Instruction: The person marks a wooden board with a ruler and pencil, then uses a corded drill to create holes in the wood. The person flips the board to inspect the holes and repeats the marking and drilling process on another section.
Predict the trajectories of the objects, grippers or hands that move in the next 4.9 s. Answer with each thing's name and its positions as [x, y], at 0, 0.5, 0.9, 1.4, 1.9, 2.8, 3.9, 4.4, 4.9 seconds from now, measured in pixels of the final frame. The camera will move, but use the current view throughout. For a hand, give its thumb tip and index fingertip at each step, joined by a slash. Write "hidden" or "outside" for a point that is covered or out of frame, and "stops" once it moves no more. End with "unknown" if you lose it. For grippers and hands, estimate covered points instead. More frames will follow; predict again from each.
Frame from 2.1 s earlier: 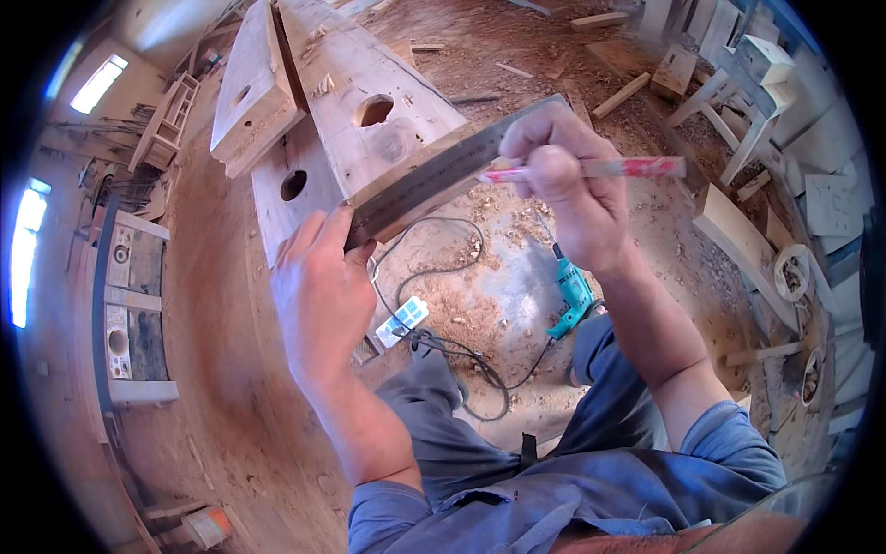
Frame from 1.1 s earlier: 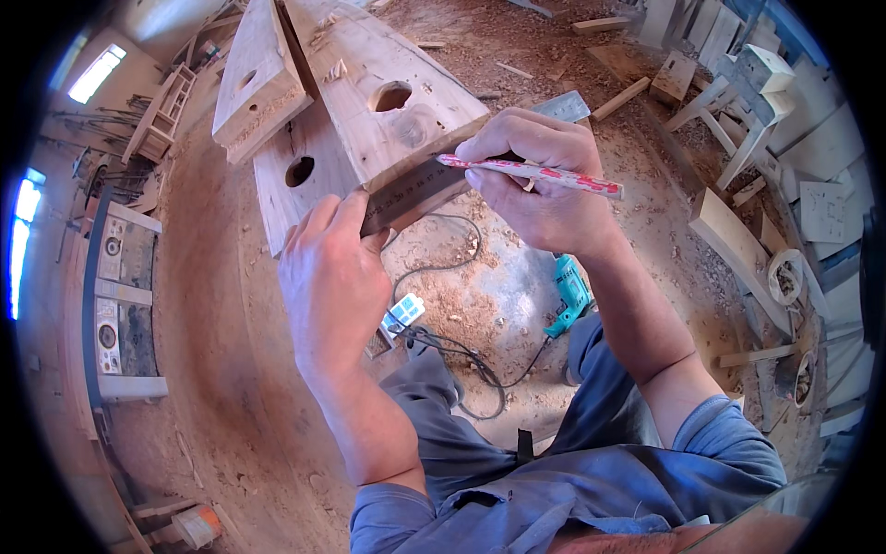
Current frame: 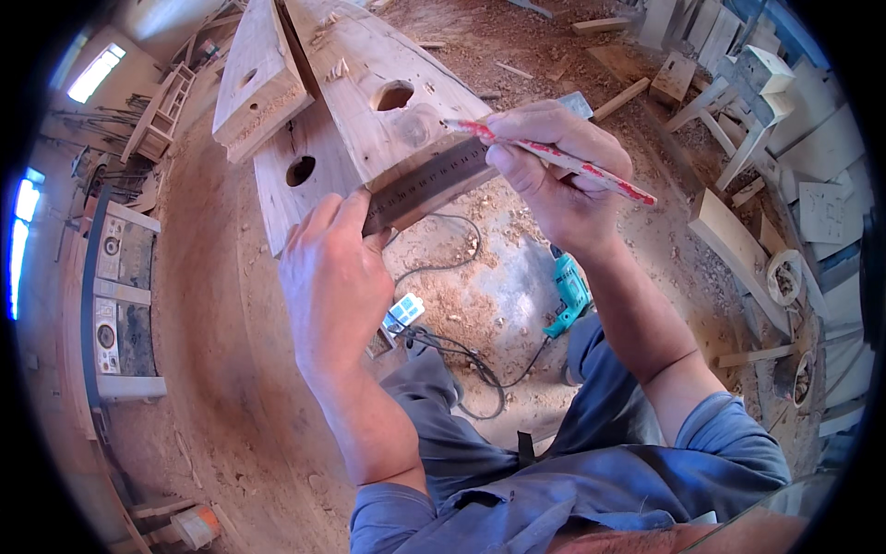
steel L-shaped ruler: [408, 191] [385, 217] [358, 235] [323, 233] [279, 275] [262, 285] stops
red and white carpenter pencil: [551, 154] [600, 135] [539, 207] [452, 234] [461, 240] [515, 290] [519, 233] [502, 229] [491, 231]
left hand: [371, 238]/[364, 201] [332, 268]/[320, 225] [348, 268]/[340, 221] [320, 261]/[310, 219] [357, 219]/[351, 185] stops
right hand: [492, 147]/[494, 133] [542, 125]/[551, 111] [496, 196]/[500, 171] [455, 247]/[432, 216] [464, 252]/[439, 219] [479, 311]/[474, 265] [512, 244]/[507, 206] [503, 247]/[488, 208] [493, 245]/[478, 207]

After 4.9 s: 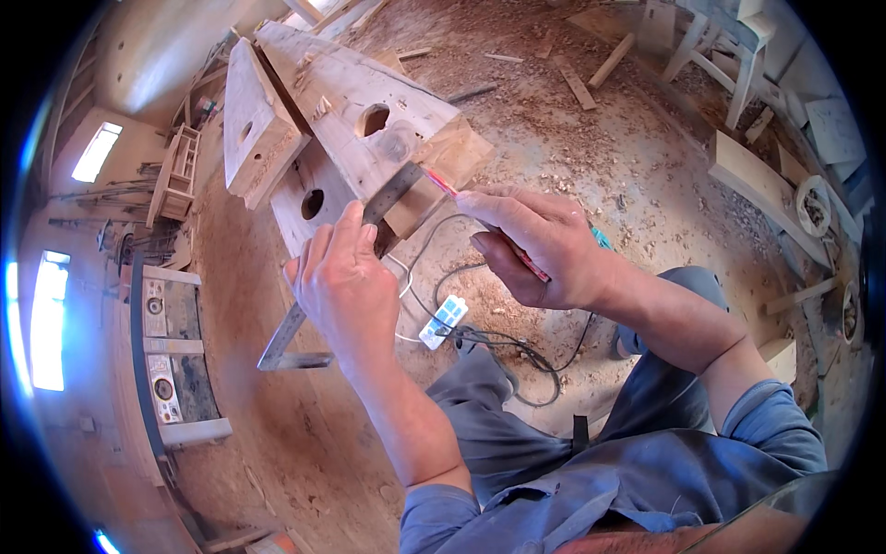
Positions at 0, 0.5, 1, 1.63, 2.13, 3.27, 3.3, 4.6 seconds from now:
steel L-shaped ruler: [300, 307] [300, 280] [300, 252] [264, 295] [259, 311] [268, 295] [267, 291] [253, 291]
red and white carpenter pencil: [487, 222] [486, 224] [443, 175] [351, 100] [299, 247] hidden hidden [420, 132]
thick knotty wooden board with a hole: [357, 102] [357, 102] [357, 102] [303, 91] [309, 100] [313, 83] [308, 79] [331, 86]
right hand: [494, 235]/[468, 203] [483, 237]/[463, 201] [440, 206]/[415, 167] [339, 116]/[333, 98] [314, 287]/[307, 262] [339, 70]/[345, 63] [335, 71]/[342, 63] [440, 167]/[422, 160]

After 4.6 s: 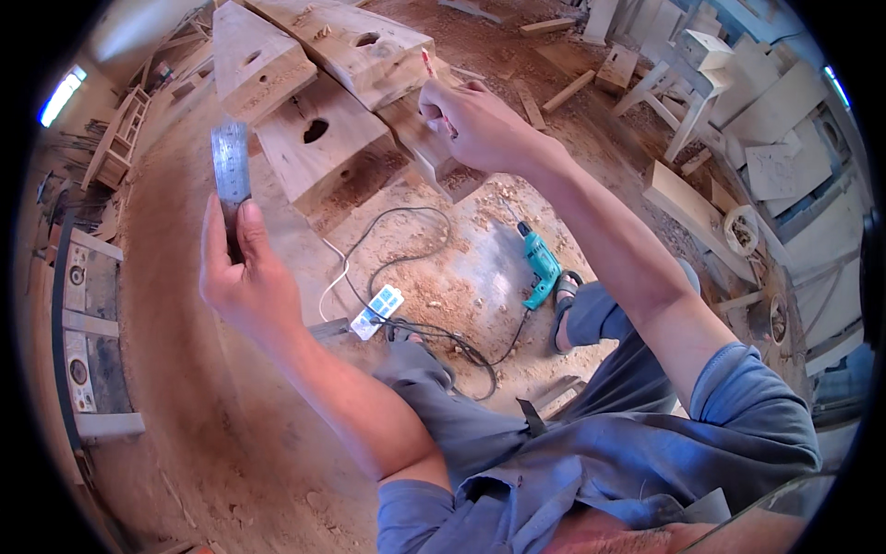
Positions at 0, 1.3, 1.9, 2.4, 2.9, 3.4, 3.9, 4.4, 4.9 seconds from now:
steel L-shaped ruler: [233, 201] [513, 220] [455, 186] [454, 183] [458, 180] [461, 178] [461, 177] [460, 178] [455, 186]
red and white carpenter pencil: [438, 90] [577, 170] [585, 133] hidden hidden hidden hidden hidden [586, 110]
left hand: [246, 202]/[219, 198] [504, 232]/[498, 206] [421, 235]/[403, 199] [428, 224]/[410, 194] [427, 224]/[412, 197] [432, 222]/[414, 195] [432, 221]/[414, 197] [433, 221]/[413, 196] [437, 217]/[421, 193]
right hand: [445, 125]/[432, 115] [545, 191]/[564, 186] [550, 122]/[567, 127] [541, 122]/[545, 130] [552, 116]/[559, 124] [551, 113]/[557, 122] [554, 110]/[558, 120] [559, 109]/[558, 116] [638, 111]/[583, 109]

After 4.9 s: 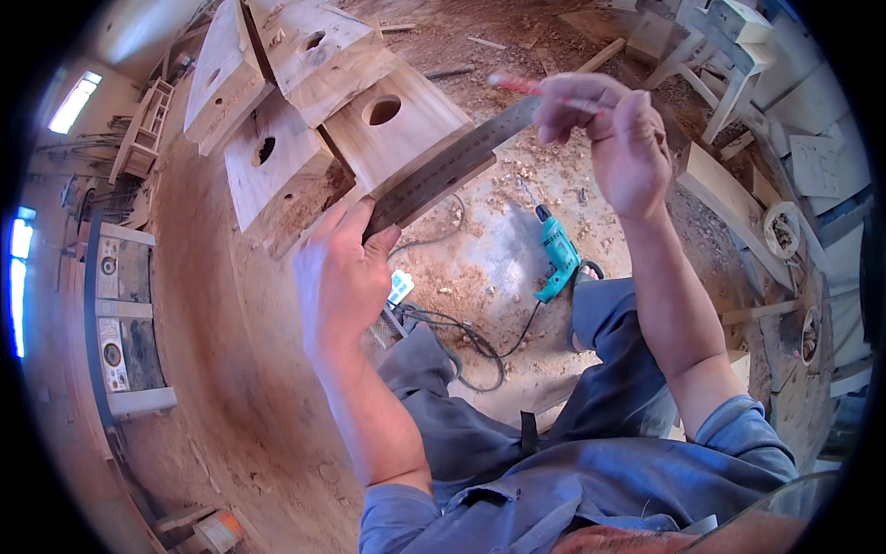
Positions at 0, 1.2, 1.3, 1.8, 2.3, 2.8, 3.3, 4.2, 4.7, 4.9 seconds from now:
steel L-shaped ruler: [410, 195] [407, 196] [408, 196] [407, 197] [406, 197] [414, 189] [403, 200] [383, 210] stops
red and white carpenter pencil: [554, 96] [524, 151] [521, 156] [511, 161] [521, 142] [580, 97] [574, 105] [530, 120] stops
left hand: [389, 233]/[371, 207] [388, 234]/[371, 208] [388, 234]/[371, 208] [386, 234]/[372, 208] [386, 233]/[372, 207] [390, 237]/[371, 207] [380, 242]/[362, 211] stops
right hand: [628, 93]/[555, 93] [487, 156]/[484, 155] [480, 159]/[477, 159] [470, 167]/[465, 161] [480, 148]/[476, 137] [546, 93]/[548, 70] [532, 104]/[536, 82] [492, 124]/[496, 107] stops

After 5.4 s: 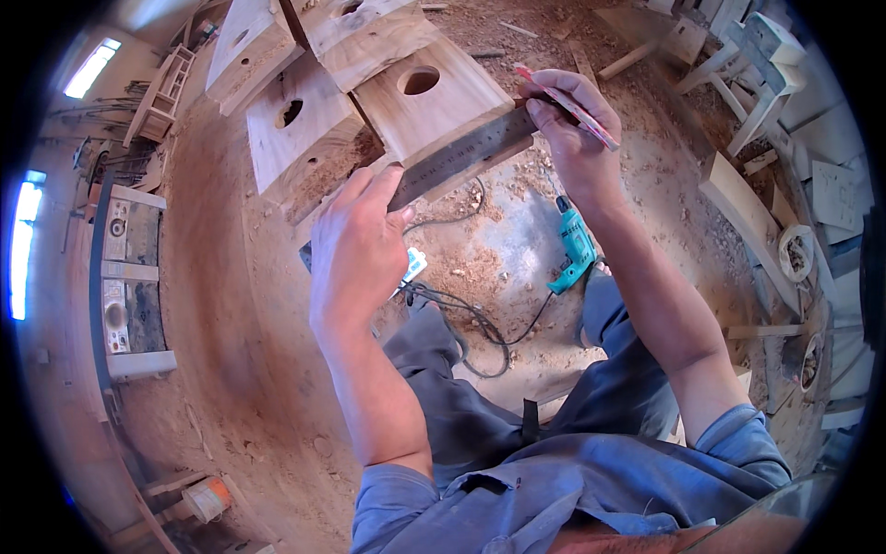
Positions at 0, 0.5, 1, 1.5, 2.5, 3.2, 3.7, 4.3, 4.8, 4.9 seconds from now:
steel L-shaped ruler: [413, 184] [404, 190] [324, 220] [361, 185] [294, 242] [290, 244] [294, 249] stops
red and white carpenter pencil: [568, 105] [567, 110] [488, 210] [474, 194] [444, 223] [530, 248] [542, 227] [527, 201] [520, 200] [520, 199]
left hand: [403, 212]/[395, 173] [393, 216]/[388, 176] [317, 262]/[306, 224] [372, 202]/[369, 169] [393, 177]/[384, 188] [396, 176]/[376, 197] stops
right hand: [532, 100]/[534, 81] [530, 106]/[534, 86] [484, 228]/[473, 191] [483, 227]/[459, 191] [462, 264]/[438, 228] [515, 257]/[511, 225] [532, 238]/[524, 222] [522, 211]/[518, 181] [518, 211]/[509, 180] [516, 210]/[508, 181]

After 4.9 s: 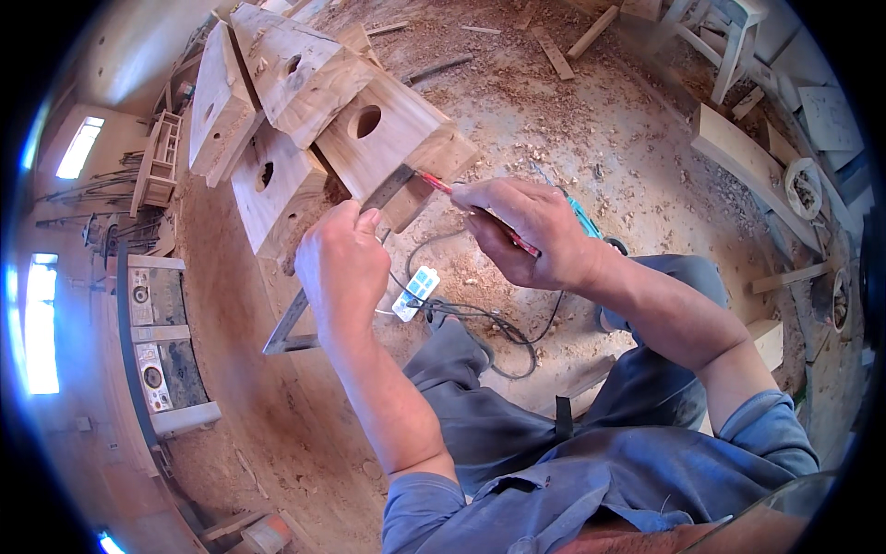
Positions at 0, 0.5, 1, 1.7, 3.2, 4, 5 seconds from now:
steel L-shaped ruler: [305, 295] [282, 309] [274, 327] [317, 376] hidden [423, 423] [423, 423]
red and white carpenter pencil: [479, 211] [475, 215] [475, 199] [547, 328] hidden hidden hidden
teal corded drill: [584, 219] [584, 219] [584, 219] [584, 219] [569, 202] [698, 297] [600, 394]
left hand: [371, 213]/[358, 233] [374, 217]/[364, 230] [383, 220]/[376, 224] [383, 303]/[376, 317] [467, 258]/[451, 242] [704, 270]/[694, 218] [536, 291]/[546, 274]
right hand: [480, 221]/[461, 198] [473, 222]/[458, 198] [475, 217]/[458, 181] [556, 330]/[552, 323] [580, 255]/[581, 258] [631, 332]/[644, 311] [561, 359]/[562, 339]

